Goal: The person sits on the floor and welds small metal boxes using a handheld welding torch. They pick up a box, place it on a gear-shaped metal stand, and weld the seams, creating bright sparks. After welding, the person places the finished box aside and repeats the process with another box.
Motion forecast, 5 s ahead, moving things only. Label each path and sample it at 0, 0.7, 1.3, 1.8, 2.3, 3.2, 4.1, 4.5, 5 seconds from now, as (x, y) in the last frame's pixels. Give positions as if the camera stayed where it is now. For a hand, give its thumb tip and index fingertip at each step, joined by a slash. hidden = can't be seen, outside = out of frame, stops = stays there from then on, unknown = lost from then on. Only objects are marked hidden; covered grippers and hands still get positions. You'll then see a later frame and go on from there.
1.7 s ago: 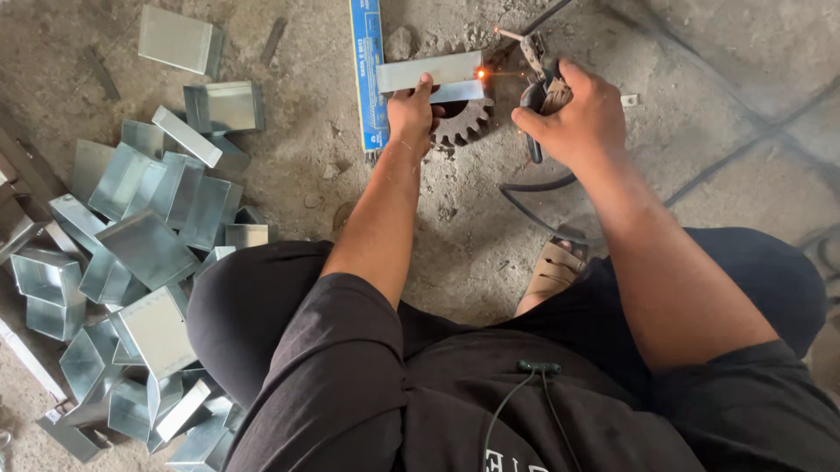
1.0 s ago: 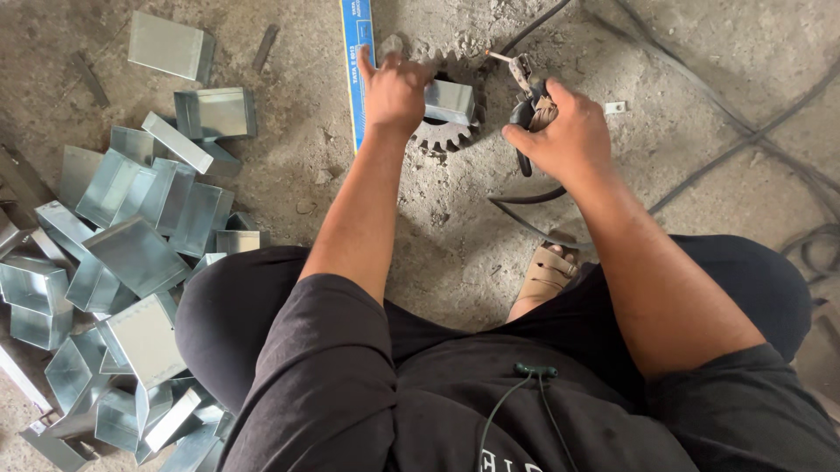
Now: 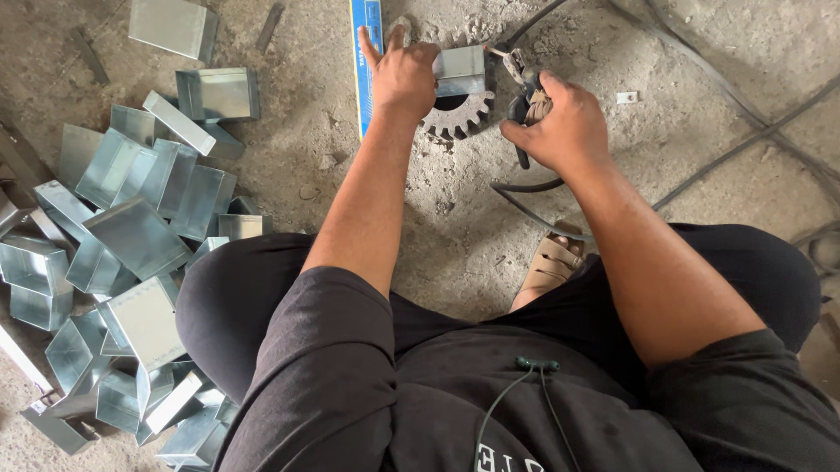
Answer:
welding torch (electrode holder): (529, 102) (531, 100) (541, 87) (541, 85) (549, 99) (529, 102) (535, 101) (543, 90) (535, 100)
small sheet-metal box: (449, 72) (452, 71) (455, 69) (441, 96) (446, 127) (446, 60) stops
left hand: (422, 80)/(438, 56) (422, 66)/(425, 40) (427, 69)/(436, 58) (437, 127)/(439, 119) (423, 101)/(428, 88) (428, 74)/(431, 49) (420, 62)/(429, 42) (426, 59)/(427, 27) (435, 55)/(432, 41)
right hand: (505, 126)/(543, 80) (506, 125)/(536, 80) (517, 106)/(555, 62) (513, 105)/(553, 73) (519, 122)/(568, 76) (509, 125)/(543, 82) (514, 128)/(540, 93) (519, 111)/(538, 92) (515, 123)/(532, 84)

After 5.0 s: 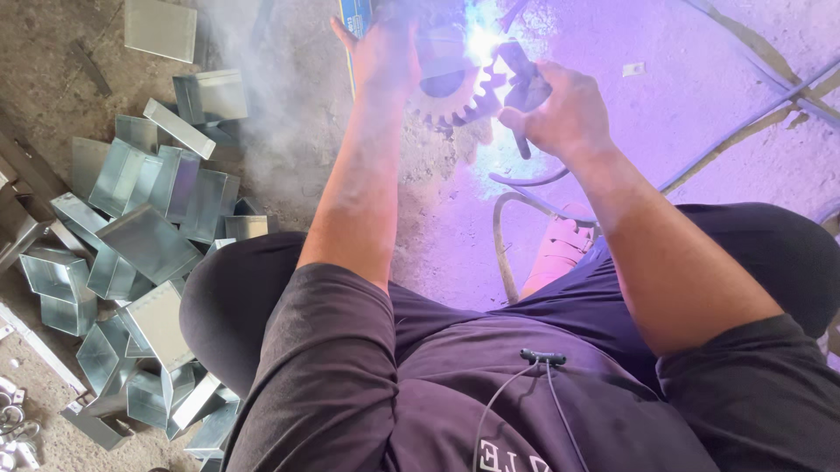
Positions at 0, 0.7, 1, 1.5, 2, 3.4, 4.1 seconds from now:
welding torch (electrode holder): (525, 89) (541, 54) (554, 38) (550, 58) (494, 100) (581, 50) (529, 62)
small sheet-metal box: (437, 50) (435, 76) (428, 99) outside hidden hidden hidden
small sheet-metal box: hidden hidden hidden hidden hidden (442, 80) (444, 54)
left hand: (419, 48)/(415, 33) (414, 72)/(418, 51) (408, 49)/(417, 40) (289, 19)/outside (189, 207)/(171, 205) (389, 67)/(393, 57) (427, 72)/(422, 48)
right hand: (505, 115)/(521, 72) (511, 75)/(548, 48) (524, 60)/(561, 50) (517, 86)/(552, 68) (483, 129)/(510, 107) (541, 74)/(580, 33) (503, 91)/(539, 31)

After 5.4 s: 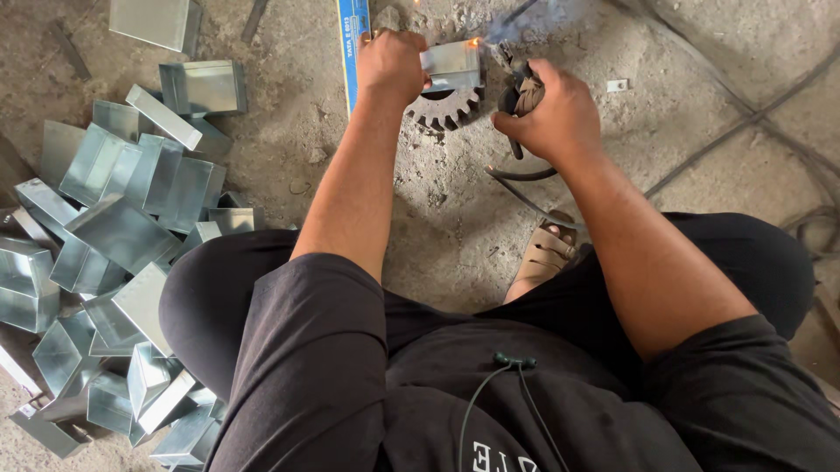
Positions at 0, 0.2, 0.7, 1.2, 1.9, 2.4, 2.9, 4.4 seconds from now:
welding torch (electrode holder): (521, 92) (522, 92) (537, 102) (524, 87) (522, 91) (520, 90) (530, 75) (535, 88)
left hand: (426, 82)/(422, 51) (426, 83)/(422, 53) (429, 82)/(424, 56) (428, 80)/(423, 54) (427, 79)/(422, 48) (425, 73)/(416, 54) (419, 72)/(415, 51) (405, 73)/(422, 36)
right hand: (497, 120)/(527, 69) (498, 119)/(526, 70) (525, 78)/(525, 91) (507, 105)/(523, 85) (501, 112)/(534, 61) (501, 121)/(521, 80) (509, 103)/(535, 68) (511, 111)/(537, 86)

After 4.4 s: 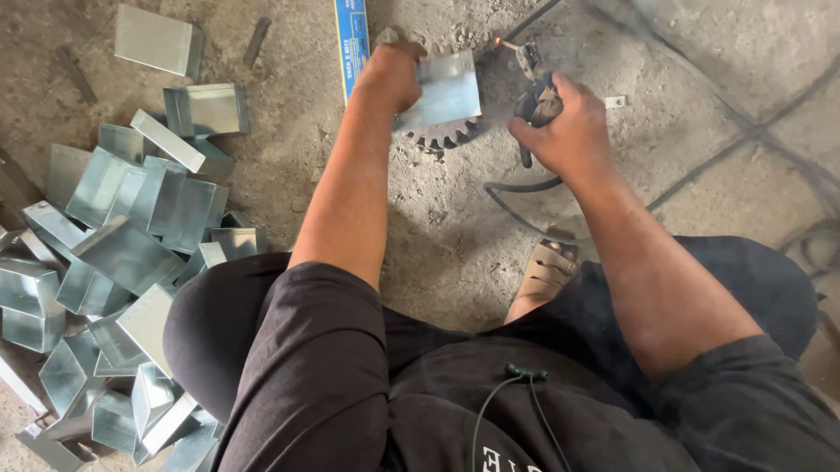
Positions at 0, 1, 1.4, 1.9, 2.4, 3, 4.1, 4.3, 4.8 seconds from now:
welding torch (electrode holder): (537, 100) (525, 110) (525, 110) (523, 110) (526, 112) (540, 97) (546, 92) (549, 92) (540, 94)
small sheet-metal box: (436, 92) (440, 71) (440, 71) (444, 69) (446, 68) (445, 66) (439, 124) (428, 113) (436, 96)
left hand: (410, 87)/(425, 52) (422, 94)/(407, 66) (424, 94)/(407, 66) (422, 91)/(409, 67) (421, 87)/(411, 59) (425, 89)/(416, 63) (446, 83)/(450, 76) (415, 97)/(378, 60) (406, 98)/(412, 80)
right hand: (514, 122)/(539, 97) (503, 136)/(536, 86) (501, 136)/(534, 88) (502, 136)/(534, 88) (506, 134)/(532, 94) (514, 117)/(554, 72) (520, 110)/(556, 78) (523, 111)/(557, 84) (514, 112)/(544, 96)

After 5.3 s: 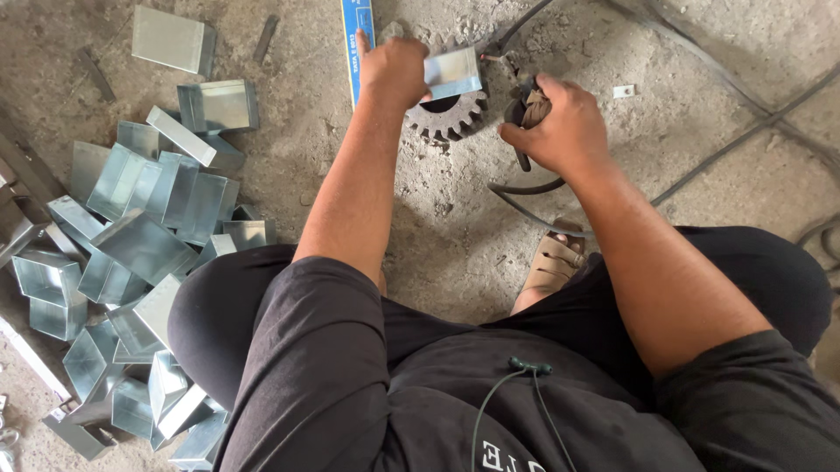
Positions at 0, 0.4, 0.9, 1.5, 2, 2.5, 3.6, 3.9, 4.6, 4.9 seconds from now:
welding torch (electrode holder): (528, 108) (521, 107) (521, 106) (526, 89) (524, 94) (531, 98) (527, 99) stops
small sheet-metal box: (442, 75) (442, 68) (446, 69) (440, 66) (438, 55) (416, 54) (434, 63) (446, 74) (452, 71) (451, 66)
left hand: (428, 99)/(419, 67) (423, 90)/(417, 56) (419, 89)/(409, 68) (421, 95)/(417, 44) (400, 39)/(411, 49) (433, 89)/(428, 85) (411, 78)/(420, 46) (415, 82)/(434, 64) (417, 76)/(435, 64) (413, 79)/(428, 78)
right hand: (504, 130)/(535, 89) (502, 135)/(533, 85) (502, 134)/(531, 89) (505, 115)/(530, 82) (500, 121)/(538, 74) (507, 122)/(549, 74) (502, 122)/(541, 75) (500, 122)/(542, 72) (501, 123)/(535, 81) (502, 124)/(533, 77)

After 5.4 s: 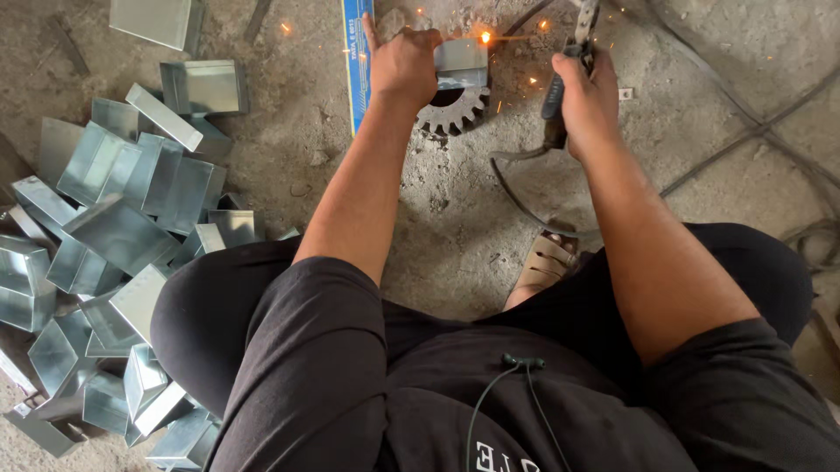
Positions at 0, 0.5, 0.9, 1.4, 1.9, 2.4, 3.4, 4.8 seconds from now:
welding torch (electrode holder): (566, 81) (578, 105) (583, 115) (615, 140) (617, 193) (631, 205) (654, 184) (654, 184)
small sheet-metal box: (451, 64) (448, 67) (453, 82) (429, 201) hidden hidden hidden hidden
gear-shaped metal stand: (449, 97) (449, 97) (449, 97) (449, 97) (449, 97) (419, 121) (419, 122) (411, 101)
black welding ground cable: (529, 14) (529, 14) (529, 14) (529, 14) (529, 14) (529, 14) (524, 27) (535, 130)
left hand: (422, 65)/(440, 44) (415, 70)/(435, 47) (436, 97)/(451, 57) (399, 201)/(419, 169) unknown
right hand: (552, 61)/(566, 56) (556, 110)/(570, 95) (559, 129)/(594, 111) (587, 135)/(603, 147) (599, 185)/(613, 186) (622, 191)/(672, 187) (534, 64)/(515, 43) (533, 158)/(530, 153)

